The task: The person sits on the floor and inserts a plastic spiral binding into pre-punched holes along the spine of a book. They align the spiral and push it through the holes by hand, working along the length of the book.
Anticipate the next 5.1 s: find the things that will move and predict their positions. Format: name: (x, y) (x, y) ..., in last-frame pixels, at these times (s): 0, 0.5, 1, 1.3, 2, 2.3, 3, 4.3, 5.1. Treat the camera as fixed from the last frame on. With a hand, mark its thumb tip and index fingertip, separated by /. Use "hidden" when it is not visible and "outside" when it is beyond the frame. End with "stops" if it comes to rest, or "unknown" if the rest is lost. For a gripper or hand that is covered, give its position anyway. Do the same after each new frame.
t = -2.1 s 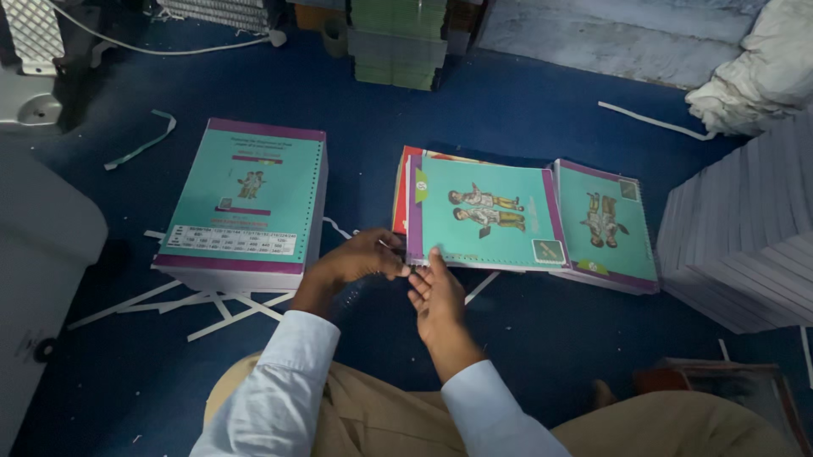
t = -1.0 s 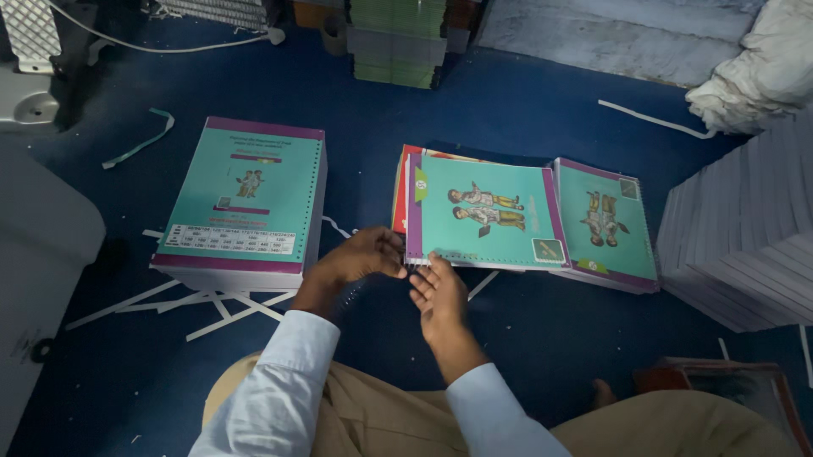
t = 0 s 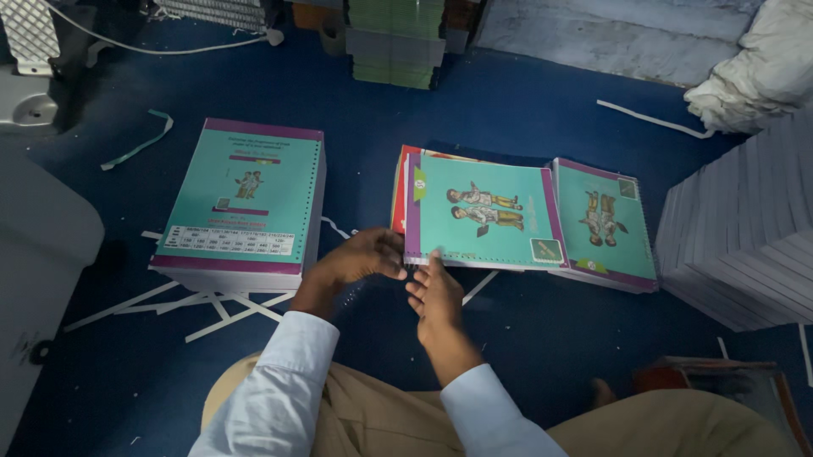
left hand: (402, 275)/(406, 244) (406, 265)/(402, 257) (409, 267)/(407, 258) (413, 266)/(409, 260) (422, 255)/(424, 258) (418, 265)/(418, 250) (409, 271)/(409, 245) (418, 252)/(419, 260) (410, 254)/(408, 248)

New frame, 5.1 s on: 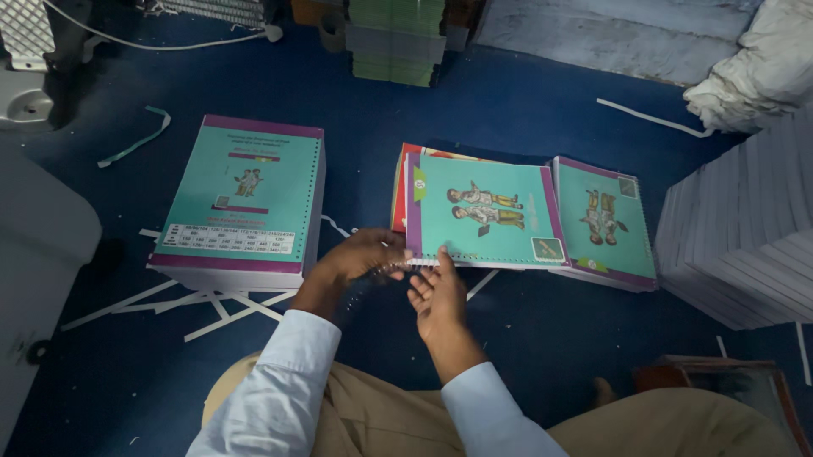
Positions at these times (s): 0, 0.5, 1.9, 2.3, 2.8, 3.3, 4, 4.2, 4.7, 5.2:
left hand: (410, 252)/(408, 246) (409, 275)/(410, 241) (412, 264)/(402, 249) (406, 251)/(402, 250) (412, 269)/(403, 242) (408, 244)/(405, 256) (415, 264)/(409, 250) (411, 271)/(410, 243) (410, 252)/(409, 252) (411, 270)/(410, 247)
right hand: (445, 250)/(430, 262) (441, 249)/(429, 260) (425, 254)/(431, 256) (431, 250)/(426, 256) (424, 246)/(423, 257) (423, 254)/(424, 261) (449, 251)/(430, 258) (451, 250)/(430, 263) (452, 246)/(424, 257) (428, 246)/(424, 257)

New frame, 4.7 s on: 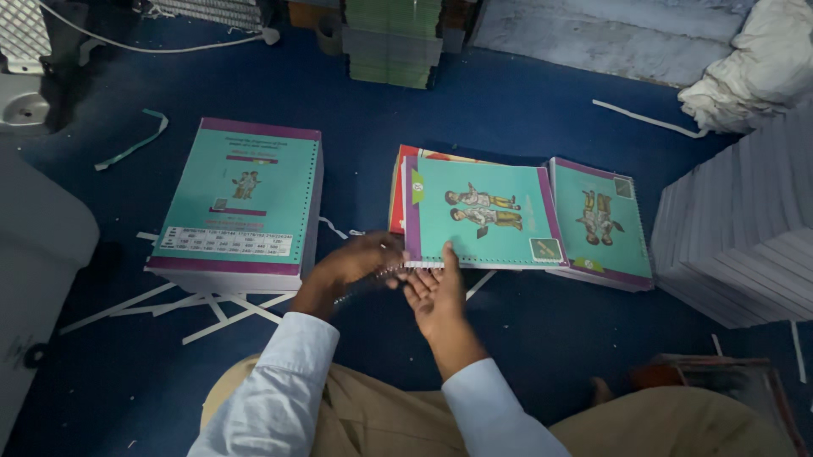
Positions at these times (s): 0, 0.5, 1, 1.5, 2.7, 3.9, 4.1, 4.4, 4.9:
left hand: (408, 253)/(407, 254) (410, 272)/(408, 248) (411, 267)/(401, 247) (409, 243)/(405, 256) (416, 247)/(413, 250) (410, 261)/(407, 249) (413, 255)/(408, 252) (409, 246)/(410, 254) (411, 253)/(409, 250)
right hand: (450, 247)/(423, 258) (426, 247)/(423, 259) (421, 257)/(428, 258) (450, 254)/(432, 264) (452, 251)/(434, 254) (449, 253)/(434, 256) (447, 252)/(433, 259) (450, 254)/(432, 260) (445, 246)/(427, 268)

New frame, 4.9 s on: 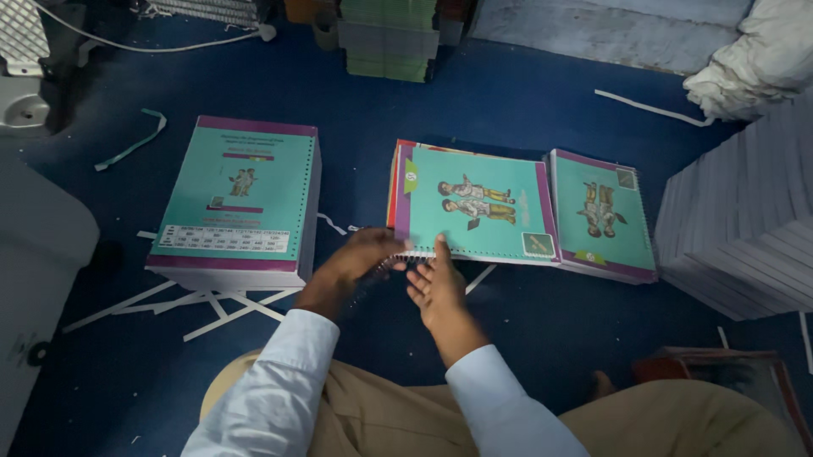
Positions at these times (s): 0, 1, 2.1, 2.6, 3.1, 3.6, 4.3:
right hand: (442, 238)/(425, 260) (434, 234)/(428, 249) (450, 249)/(434, 253) (450, 247)/(436, 250) (444, 238)/(432, 255) (430, 251)/(437, 239) (427, 257)/(432, 243)

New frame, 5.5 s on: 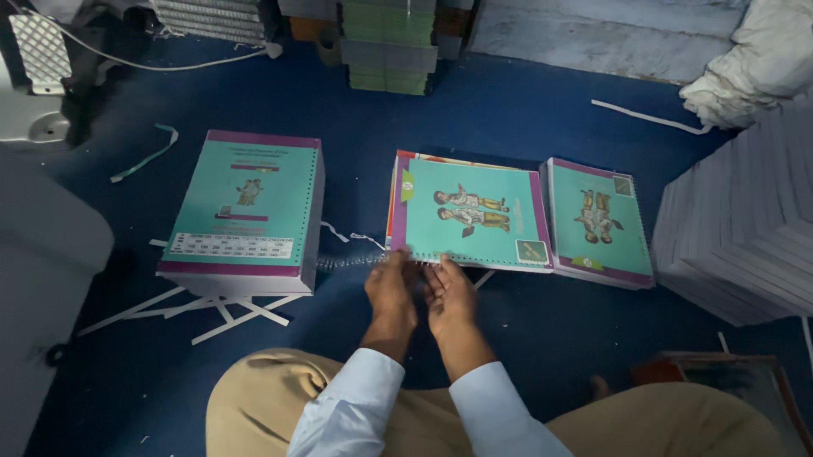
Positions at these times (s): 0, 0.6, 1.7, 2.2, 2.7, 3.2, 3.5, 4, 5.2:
right hand: (445, 258)/(440, 256) (444, 252)/(433, 264) (448, 249)/(430, 260) (436, 252)/(437, 256) (428, 263)/(436, 255) (437, 254)/(432, 258) (451, 257)/(436, 259) (451, 256)/(441, 261) (437, 256)/(435, 254)

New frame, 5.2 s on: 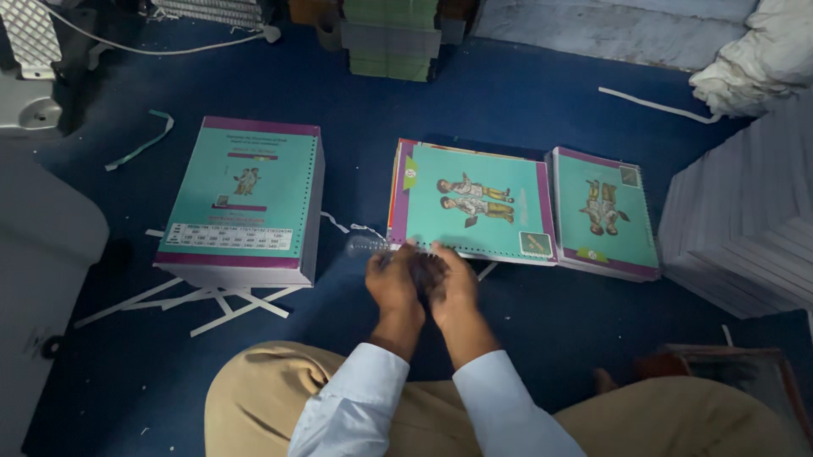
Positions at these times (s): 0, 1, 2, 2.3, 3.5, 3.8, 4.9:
left hand: (411, 243)/(394, 244) (393, 243)/(394, 245) (402, 243)/(394, 242) (402, 243)/(394, 241) (406, 234)/(397, 243) (398, 241)/(392, 241) (410, 237)/(399, 246)
right hand: (439, 248)/(436, 245) (440, 243)/(435, 254) (460, 239)/(443, 254) (463, 246)/(448, 248) (446, 247)/(444, 239) (443, 243)/(444, 245) (440, 249)/(436, 245)

